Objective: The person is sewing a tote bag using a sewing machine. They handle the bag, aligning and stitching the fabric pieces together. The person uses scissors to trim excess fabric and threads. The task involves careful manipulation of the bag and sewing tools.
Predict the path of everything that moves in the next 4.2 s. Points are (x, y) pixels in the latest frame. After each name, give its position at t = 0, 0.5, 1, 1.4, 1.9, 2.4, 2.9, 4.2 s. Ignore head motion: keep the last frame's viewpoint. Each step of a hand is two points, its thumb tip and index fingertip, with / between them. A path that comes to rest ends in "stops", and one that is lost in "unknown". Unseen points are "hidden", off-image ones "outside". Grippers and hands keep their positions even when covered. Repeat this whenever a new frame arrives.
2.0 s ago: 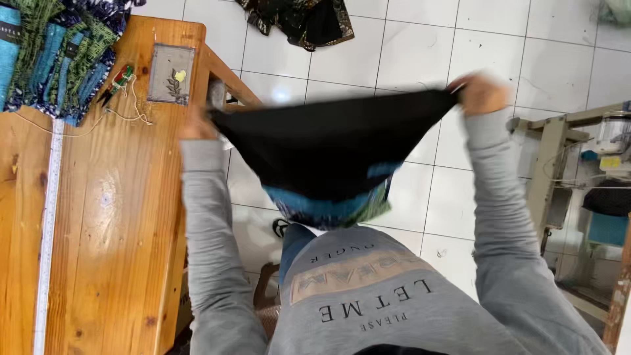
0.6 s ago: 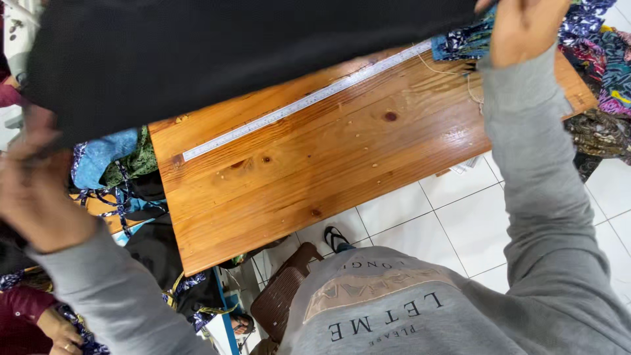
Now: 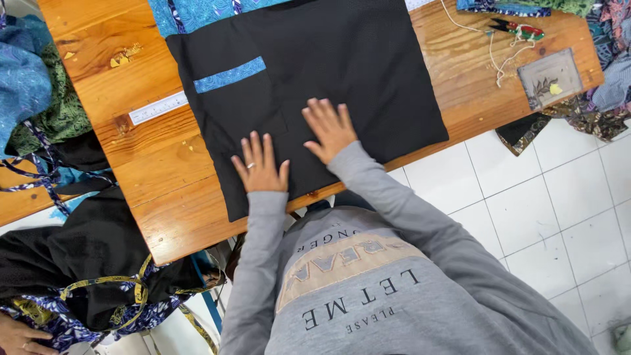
patchwork tote bag with black panel: (301, 79) (301, 100) (314, 84) (304, 105) (314, 96) (314, 90) (316, 84) (317, 84)
red and green thread snips on a string: (519, 31) (519, 31) (519, 31) (519, 31) (510, 48) (330, 126) (306, 141) (308, 142)
left hand: (282, 161)/(262, 137) (234, 204)/(215, 196) (256, 169)/(232, 151) (293, 233)/(267, 219) (281, 172)/(263, 152) (303, 161)/(291, 165) (305, 161)/(298, 156) (309, 159)/(301, 157)
right hand: (312, 141)/(313, 107) (427, 122)/(438, 130) (375, 106)/(386, 77) (417, 145)/(423, 130) (511, 37)/(515, 31) (327, 137)/(332, 124) (310, 148)/(315, 137) (311, 146)/(317, 139)

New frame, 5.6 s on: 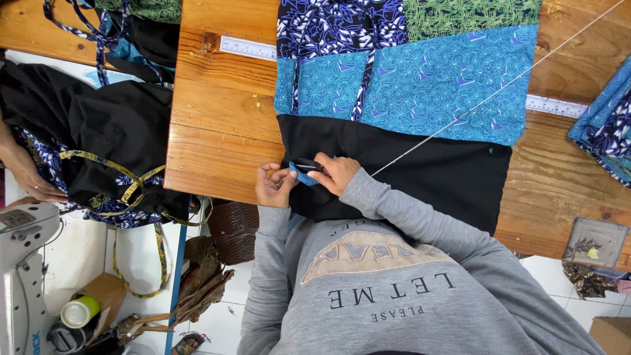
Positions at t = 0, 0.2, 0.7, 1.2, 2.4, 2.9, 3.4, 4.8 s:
red and green thread snips on a string: (312, 166) (309, 166) (309, 163) hidden (562, 201) (562, 201) (554, 191) (378, 152)
left hand: (293, 172)/(279, 165) (295, 174)/(282, 166) (296, 173)/(286, 163) (217, 147)/(203, 136) (346, 133)/(338, 134) (344, 137)/(340, 112) (344, 153)/(340, 119) (354, 149)/(347, 117)

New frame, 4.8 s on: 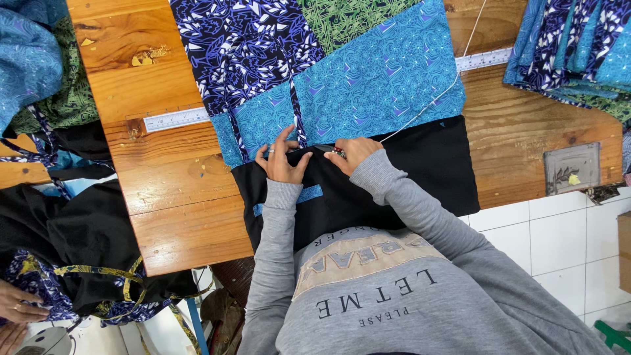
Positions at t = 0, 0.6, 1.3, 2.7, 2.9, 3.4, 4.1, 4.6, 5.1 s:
patchwork tote bag with black panel: (335, 113) (344, 116) (344, 115) (319, 123) (319, 123) (319, 123) (300, 116) (286, 134) (281, 133)
red and green thread snips on a string: (332, 150) (546, 118) (506, 156) (506, 156) (506, 156) (506, 156) (506, 156) (501, 155) (444, 158)
left hand: (310, 154)/(291, 128) (225, 162)/(223, 157) (253, 160)/(263, 166) (188, 191)/(181, 184) (217, 195)/(213, 185) (209, 185)/(207, 185) (209, 185)/(206, 185) (378, 163)/(373, 147) (385, 163)/(384, 159)
right hand: (328, 155)/(342, 153) (524, 127)/(543, 120) (266, 69)/(294, 73) (491, 134)/(491, 125) (504, 129)/(506, 122) (529, 112)/(530, 113) (419, 125)/(421, 121) (483, 151)/(499, 143) (444, 160)/(442, 153)

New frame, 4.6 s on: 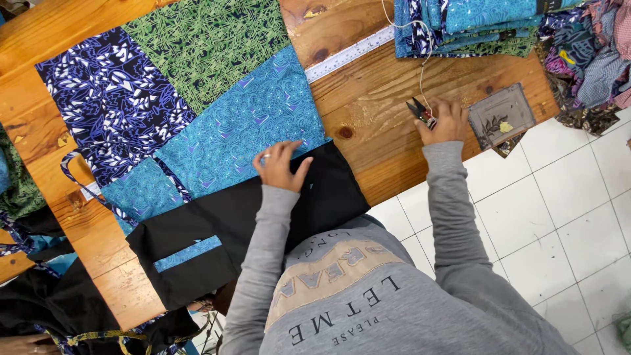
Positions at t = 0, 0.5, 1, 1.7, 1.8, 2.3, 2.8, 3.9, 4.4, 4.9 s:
red and green thread snips on a string: (424, 115) (358, 137) (339, 143) (333, 134) (336, 137) (333, 143) (354, 143) (346, 158) (348, 158) (393, 129)
left hand: (307, 159)/(297, 145) (319, 156)/(318, 153) (324, 162)/(320, 159) (325, 161)/(317, 161) (325, 161)/(316, 162) (324, 156)/(314, 159) (325, 156)/(315, 161) (324, 155)/(314, 161) (322, 156)/(313, 160) (138, 230)/(133, 228)
right hand: (415, 117)/(426, 104) (368, 137)/(367, 130) (334, 156)/(338, 143) (325, 146)/(324, 141) (326, 146)/(324, 141) (325, 151)/(324, 148) (343, 145)/(355, 139) (338, 159)/(356, 152) (338, 159)/(356, 152) (399, 97)/(409, 85)

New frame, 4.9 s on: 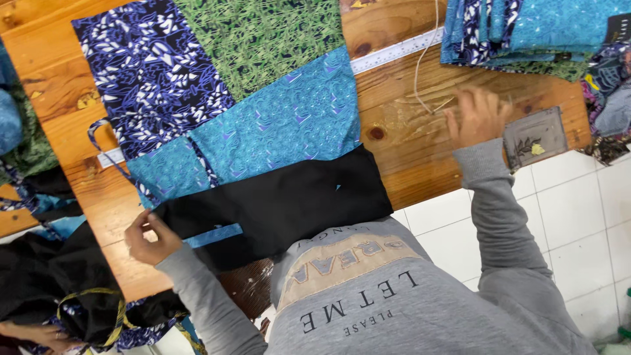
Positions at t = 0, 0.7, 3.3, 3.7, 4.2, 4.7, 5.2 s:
patchwork tote bag with black panel: (242, 138) (297, 120) (218, 85) (278, 106) (287, 119) (309, 141) (315, 131)
red and green thread snips on a string: (418, 143) (493, 120) stops
left hand: (159, 209)/(154, 206) (199, 188)/(203, 184) (42, 252)/(41, 226) (285, 174)/(262, 146) (271, 225)/(225, 202) (258, 222)/(260, 208) (212, 200)/(191, 179)
right hand: (439, 111)/(452, 100) (414, 84)/(409, 88) outside (297, 154)/(289, 128) (393, 151)/(392, 117) (332, 185)/(323, 174) (281, 177)/(271, 140)

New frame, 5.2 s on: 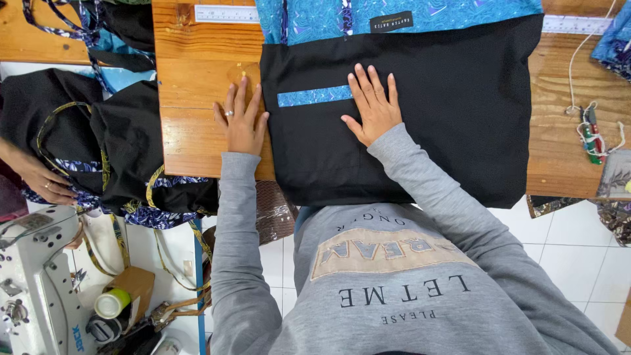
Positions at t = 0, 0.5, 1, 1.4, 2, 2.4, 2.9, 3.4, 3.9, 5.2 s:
patchwork tote bag with black panel: (399, 84) (399, 78) (399, 78) (393, 67) (395, 54) (390, 58) (391, 57) (389, 58) (390, 57) (394, 54)
red and green thread snips on a string: (591, 135) (591, 135) (578, 124) (519, 107) (361, 94) (352, 100) (351, 101) (349, 103) (351, 102) (318, 109)
left hand: (265, 116)/(257, 85) (262, 130)/(252, 114) (289, 145)/(282, 132) (350, 109)/(333, 96) (344, 122)/(334, 128) (341, 125)/(331, 132) (340, 124)/(331, 131) (340, 125)/(331, 132) (341, 124)/(333, 130) (300, 125)/(290, 121)
right hand: (344, 118)/(352, 75) (478, 111)/(494, 89) (589, 131)/(591, 125) (533, 108)/(526, 107) (362, 109)/(379, 95) (352, 116)/(367, 101) (349, 114)/(363, 101) (351, 117)/(364, 101) (348, 117)/(364, 104) (311, 121)/(322, 119)

